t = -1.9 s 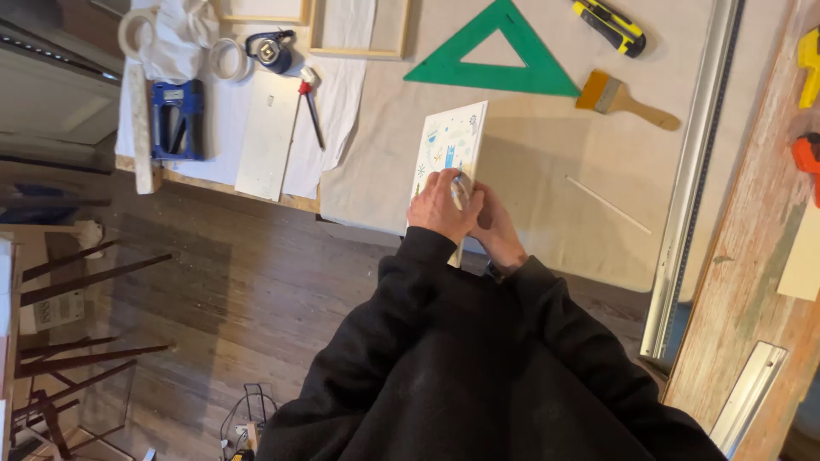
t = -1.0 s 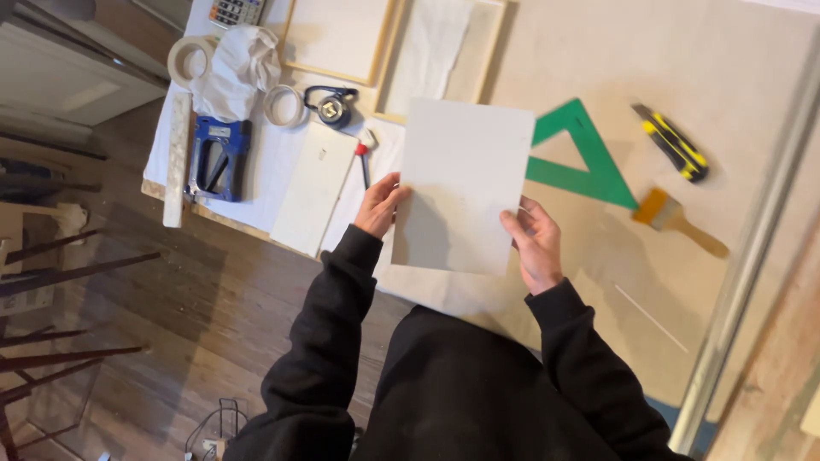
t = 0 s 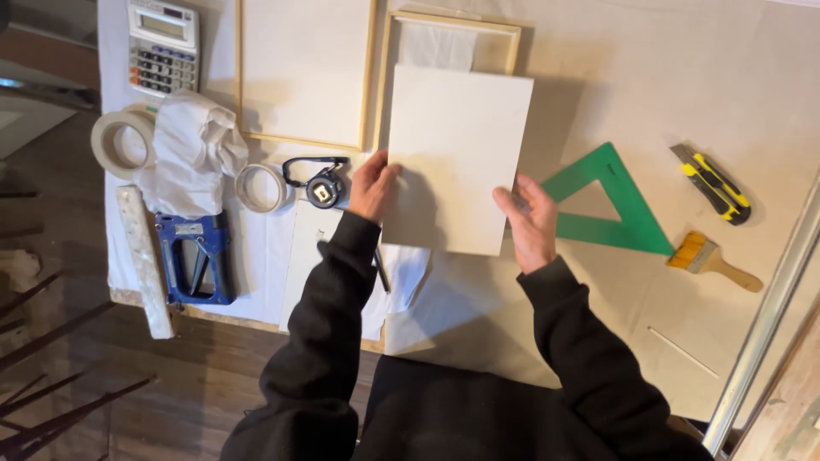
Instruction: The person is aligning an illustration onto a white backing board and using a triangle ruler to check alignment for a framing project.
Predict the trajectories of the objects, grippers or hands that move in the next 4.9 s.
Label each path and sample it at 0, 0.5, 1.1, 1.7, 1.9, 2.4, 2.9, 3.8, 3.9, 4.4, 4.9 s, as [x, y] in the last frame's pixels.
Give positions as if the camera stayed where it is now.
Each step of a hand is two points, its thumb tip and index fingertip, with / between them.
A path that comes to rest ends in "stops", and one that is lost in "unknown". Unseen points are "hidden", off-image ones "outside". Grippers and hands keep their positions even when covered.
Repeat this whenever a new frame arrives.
colorful illustration sheet with cream back: hidden hidden [483, 257] [460, 205] [459, 183] [464, 122] stops
white backing board: [455, 160] [478, 164] [551, 281] [607, 291] [605, 280] stops
small silver-blue pen: hidden hidden hidden hidden [643, 315] [578, 242] [515, 171] stops
left hand: [396, 167]/[402, 158] [414, 186]/[410, 165] [467, 267]/[493, 270] [415, 207]/[417, 195] [410, 183]/[413, 172] [418, 126]/[404, 106] stops
right hand: [491, 192]/[505, 174] [510, 203]/[523, 183] [611, 313]/[609, 294] [651, 326]/[659, 313] [624, 302]/[645, 285] [502, 168]/[512, 149] [494, 160]/[504, 143] stops

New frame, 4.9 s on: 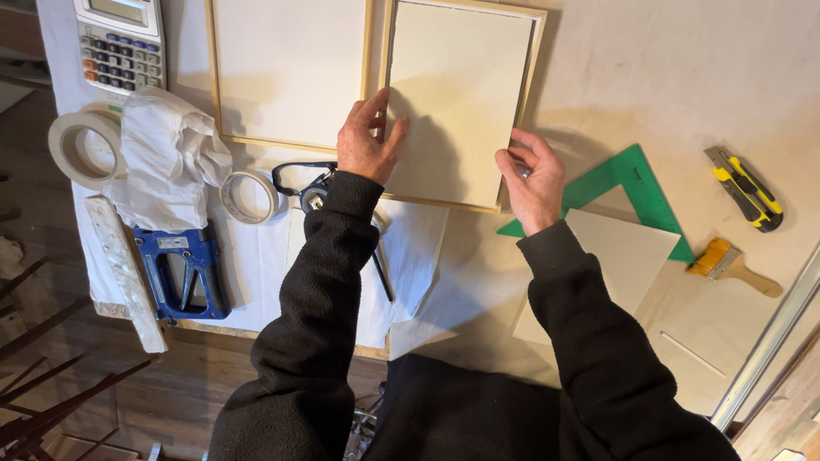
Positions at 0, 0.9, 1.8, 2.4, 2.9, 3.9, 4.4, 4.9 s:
small silver-blue pen: [523, 169] [524, 166] [524, 164] [525, 162] [525, 162] [523, 165] [522, 155] [530, 135]
left hand: [404, 119]/[384, 90] [396, 124]/[380, 98] [399, 126]/[383, 100] [397, 125]/[382, 102] [397, 126]/[382, 102] [397, 125]/[382, 103] [389, 119]/[379, 97] [383, 108]/[381, 84]
right hand: [499, 152]/[514, 130] [499, 142]/[510, 134] [501, 144]/[509, 136] [499, 142]/[508, 134] [499, 142]/[508, 134] [499, 142]/[508, 136] [497, 137]/[505, 130] [500, 123]/[505, 118]

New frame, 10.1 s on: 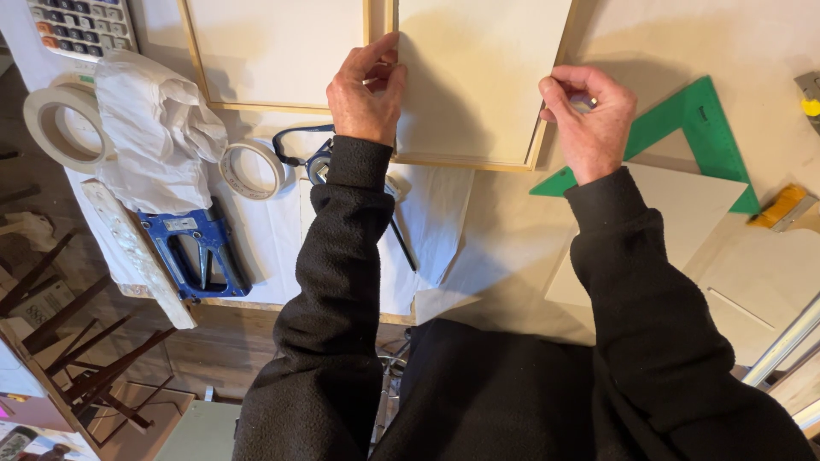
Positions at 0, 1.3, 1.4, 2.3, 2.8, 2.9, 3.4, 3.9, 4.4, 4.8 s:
colorful illustration sheet with cream back: [475, 60] [475, 62] [475, 61] [561, 209] [547, 292] [566, 297] [524, 346] [525, 320] [483, 306] [476, 288]
white backing board: [674, 218] [674, 218] [674, 218] [674, 218] [674, 218] [674, 218] [674, 218] [674, 218] [674, 218] [635, 229]
small silver-blue pen: [584, 99] [584, 101] [584, 101] [654, 299] [676, 353] [665, 351] [618, 376] [614, 370] hidden hidden
left hand: [399, 73]/[398, 41] [399, 74]/[398, 44] [399, 74]/[398, 44] [483, 218]/[461, 177] [540, 295]/[559, 266] [538, 302]/[557, 272] [489, 335]/[516, 298] [427, 329]/[465, 294] [446, 333]/[453, 314] [440, 307]/[449, 294]
right hand: [545, 85]/[549, 78] [543, 88]/[550, 80] [543, 89]/[551, 80] [617, 281]/[627, 261] [650, 344]/[649, 321] [643, 343]/[639, 319] [594, 388]/[586, 360] [587, 374]/[588, 358] [649, 254]/[717, 232] [645, 240]/[726, 219]

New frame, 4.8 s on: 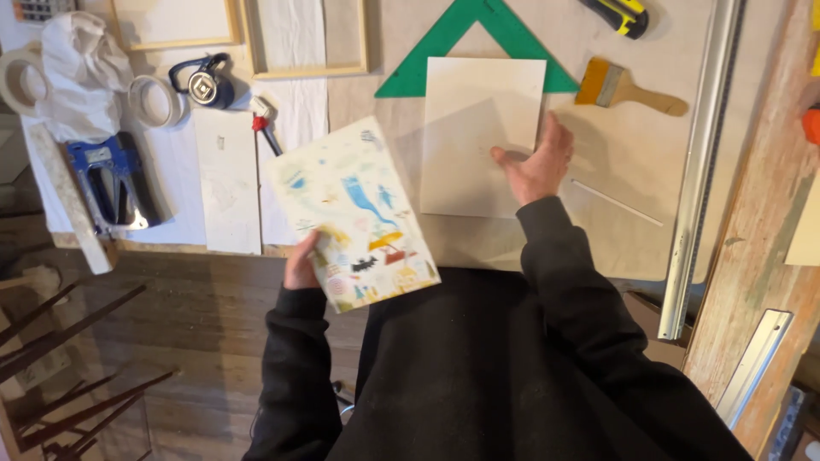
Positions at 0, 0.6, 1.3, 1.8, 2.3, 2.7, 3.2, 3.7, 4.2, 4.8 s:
colorful illustration sheet with cream back: [354, 215] [411, 172] [319, 202] [366, 214] [389, 211] [440, 190] [464, 165] [459, 175] stops
white backing board: [480, 137] [487, 127] [563, 171] [513, 188] [477, 171] [490, 103] [490, 103] hidden hidden hidden
left hand: [314, 228]/[328, 222] [364, 174]/[381, 173] [276, 215]/[298, 185] [326, 223]/[340, 212] [347, 220]/[361, 210] [408, 193]/[401, 192] [421, 216]/[400, 185] [434, 235]/[418, 192] stops
right hand: [495, 149]/[551, 110] [508, 141]/[541, 109] [581, 198]/[603, 195] [534, 224]/[561, 201] [500, 256]/[518, 209] [509, 224]/[515, 205] [496, 195]/[509, 168] [500, 190]/[512, 151] [500, 185]/[506, 158] [496, 183]/[505, 158]

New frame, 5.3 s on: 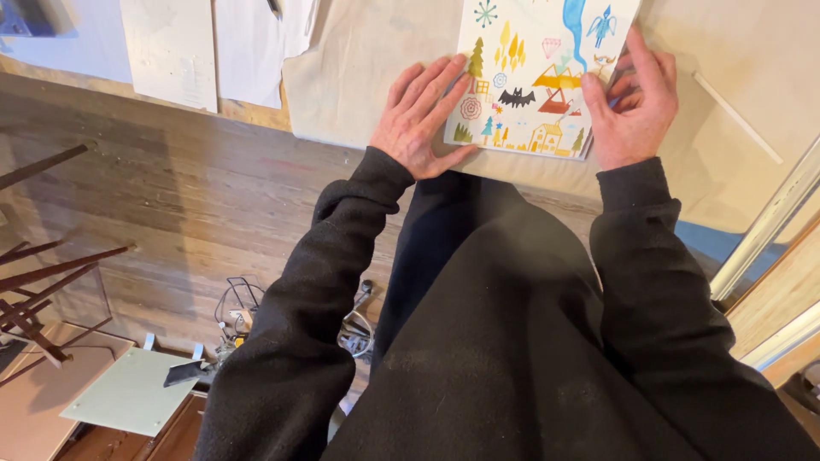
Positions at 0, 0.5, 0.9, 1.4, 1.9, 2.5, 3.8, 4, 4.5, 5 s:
right hand: [589, 80]/[627, 30] [586, 83]/[624, 33] [583, 85]/[620, 38] [583, 84]/[618, 35] [582, 86]/[616, 39] [582, 88]/[617, 39] [580, 91]/[612, 45] stops

